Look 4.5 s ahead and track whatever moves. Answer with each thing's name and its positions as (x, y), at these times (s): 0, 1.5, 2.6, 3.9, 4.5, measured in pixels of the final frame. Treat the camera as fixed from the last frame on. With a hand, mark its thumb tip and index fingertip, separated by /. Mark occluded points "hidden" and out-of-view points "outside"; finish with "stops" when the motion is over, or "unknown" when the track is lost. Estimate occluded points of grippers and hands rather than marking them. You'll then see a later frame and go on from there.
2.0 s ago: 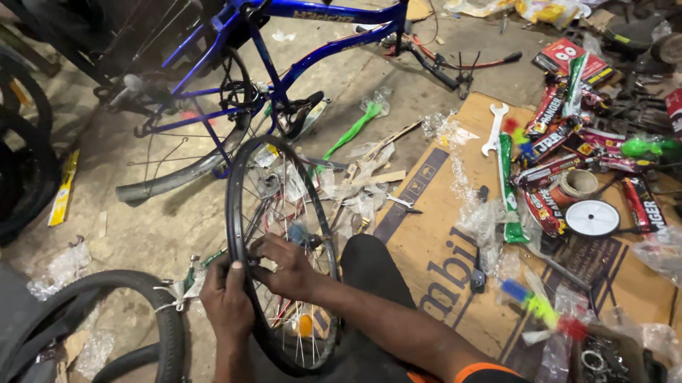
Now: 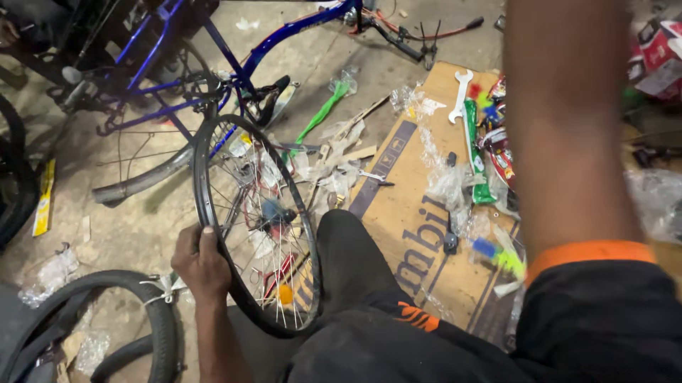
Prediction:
black spoked bicycle wheel: (258, 226) (252, 222) (243, 229) (253, 230) (253, 230)
small metal spoke key: hidden (227, 211) (218, 231) (222, 244) (220, 238)
left hand: (203, 229)/(206, 223) (196, 223)/(199, 218) (194, 235)/(196, 219) (201, 244)/(198, 226) (196, 244)/(193, 229)
right hand: outside (226, 214)/(225, 202) (222, 239)/(217, 234) (224, 250)/(207, 243) (206, 246)/(210, 235)

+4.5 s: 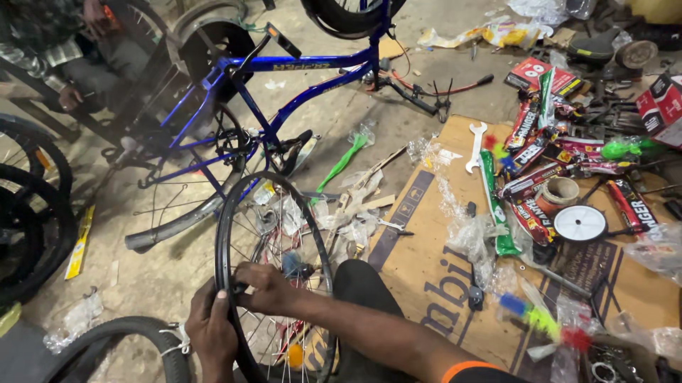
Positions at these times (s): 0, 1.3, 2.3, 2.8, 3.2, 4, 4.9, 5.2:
black spoked bicycle wheel: (276, 282) (273, 289) (271, 289) (275, 291) (271, 292) (271, 291) (265, 288) (261, 284)
small metal spoke key: (244, 290) (233, 303) (240, 306) (243, 307) (240, 315) (240, 318) stops
left hand: (221, 295)/(219, 281) (214, 306)/(219, 291) (210, 306)/(214, 292) (220, 307)/(222, 295) (222, 311)/(225, 295) (215, 314)/(216, 298) (217, 321)/(216, 304) (220, 321)/(220, 302)
right hand: (230, 298)/(235, 287) (233, 302)/(222, 295) (235, 316)/(217, 304) (236, 320)/(239, 301) (228, 323)/(235, 307) (234, 331)/(226, 313) (248, 326)/(238, 316) (247, 326)/(231, 315)

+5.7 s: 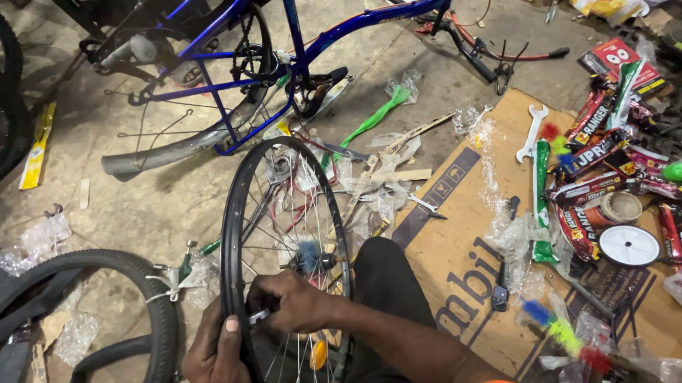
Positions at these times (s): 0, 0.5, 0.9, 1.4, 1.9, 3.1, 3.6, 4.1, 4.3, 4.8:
black spoked bicycle wheel: (288, 266) (292, 264) (288, 265) (286, 271) (291, 268) (284, 266) (275, 260) (279, 273) (282, 282) (270, 279)
small metal spoke key: (259, 316) (264, 330) (265, 324) (268, 310) (276, 310) (249, 315) (240, 313) (244, 317) (249, 322) (255, 300)
left hand: (233, 318)/(231, 291) (238, 338)/(239, 305) (235, 332)/(234, 304) (230, 308)/(237, 293) (237, 325)/(236, 302) (224, 329)/(225, 300) (212, 323)/(211, 296) (218, 326)/(215, 298) (221, 325)/(225, 301) (223, 320)/(217, 297)
right hand: (255, 328)/(253, 312) (273, 341)/(256, 335) (250, 339)/(256, 317) (273, 311)/(269, 301) (266, 322)/(261, 307) (245, 339)/(238, 308) (240, 330)/(238, 305) (247, 339)/(248, 320) (241, 329)/(236, 305) (245, 318)/(247, 289)

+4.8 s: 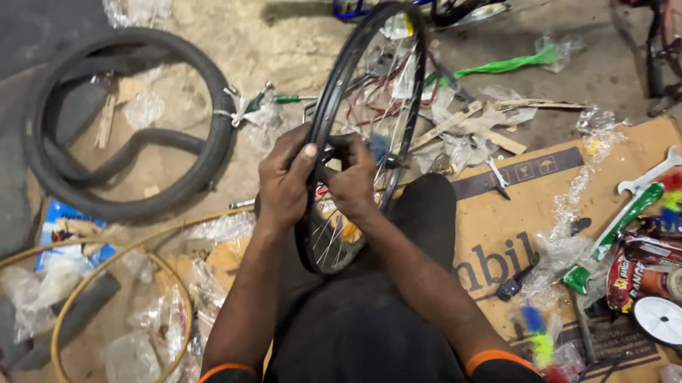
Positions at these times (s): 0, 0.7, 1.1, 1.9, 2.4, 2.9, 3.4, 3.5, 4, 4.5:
black spoked bicycle wheel: (362, 138) (368, 138) (371, 136) (356, 126) (343, 126) (363, 118) (406, 147) (409, 147) (400, 146) (372, 130)
small metal spoke key: (328, 155) (332, 162) (339, 145) hidden hidden hidden (356, 159) (355, 158) (351, 156) hidden
left hand: (310, 148)/(312, 128) (321, 149)/(318, 127) (321, 142)/(326, 120) (302, 133)/(306, 111) (298, 130)/(300, 107) (322, 135)/(321, 115) (348, 149)/(356, 125) (352, 148)/(359, 127) (340, 147)/(349, 132) (311, 133)/(320, 117)
right hand: (313, 166)/(327, 143) (316, 164)/(319, 141) (327, 152)/(335, 137) (323, 144)/(334, 120) (338, 148)/(339, 129) (343, 151)/(342, 133) (348, 175)/(355, 137) (350, 172)/(360, 137) (343, 164)/(355, 153) (347, 154)/(343, 130)

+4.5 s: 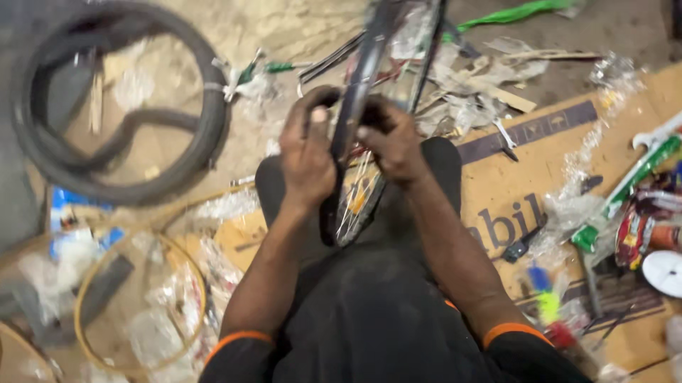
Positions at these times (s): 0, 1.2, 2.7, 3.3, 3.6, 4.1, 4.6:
black spoked bicycle wheel: (386, 101) (374, 101) (387, 116) (387, 120) (382, 114) (378, 100) (364, 108)
small metal spoke key: hidden (362, 145) hidden hidden (346, 157) (351, 150) (348, 148)
left hand: (318, 108)/(327, 88) (347, 100)/(349, 83) (347, 110)/(347, 118) (343, 114)/(343, 123) (329, 109)/(331, 118) (310, 98)/(324, 110) (312, 100)/(321, 93)
right hand: (358, 129)/(353, 102) (364, 150)/(359, 137) (565, 37)/(571, 29) (490, 48)/(502, 41) (348, 167)/(356, 149) (344, 154)/(346, 140) (344, 158)/(343, 141)

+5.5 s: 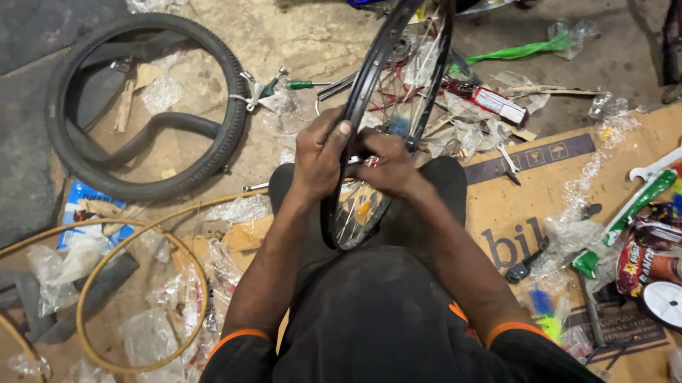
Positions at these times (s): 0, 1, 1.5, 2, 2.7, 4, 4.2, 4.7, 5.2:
small metal spoke key: (362, 161) (362, 168) (353, 164) (345, 158) (364, 142) (350, 148) (349, 146) (363, 154) (365, 146)
left hand: (346, 125)/(352, 110) (357, 123)/(364, 111) (345, 124)/(352, 120) (333, 133)/(345, 134) (346, 133)/(353, 115) (331, 138)/(337, 119) (333, 137)/(340, 117) (347, 138)/(354, 115) (347, 134)/(350, 110)
right hand: (350, 172)/(353, 156) (347, 185)/(352, 152) (337, 164)/(350, 155) (348, 160)/(345, 148) (370, 147)/(366, 138) (351, 163)/(352, 133) (345, 160)/(356, 128) (367, 164)/(366, 134) (366, 157)/(354, 138)

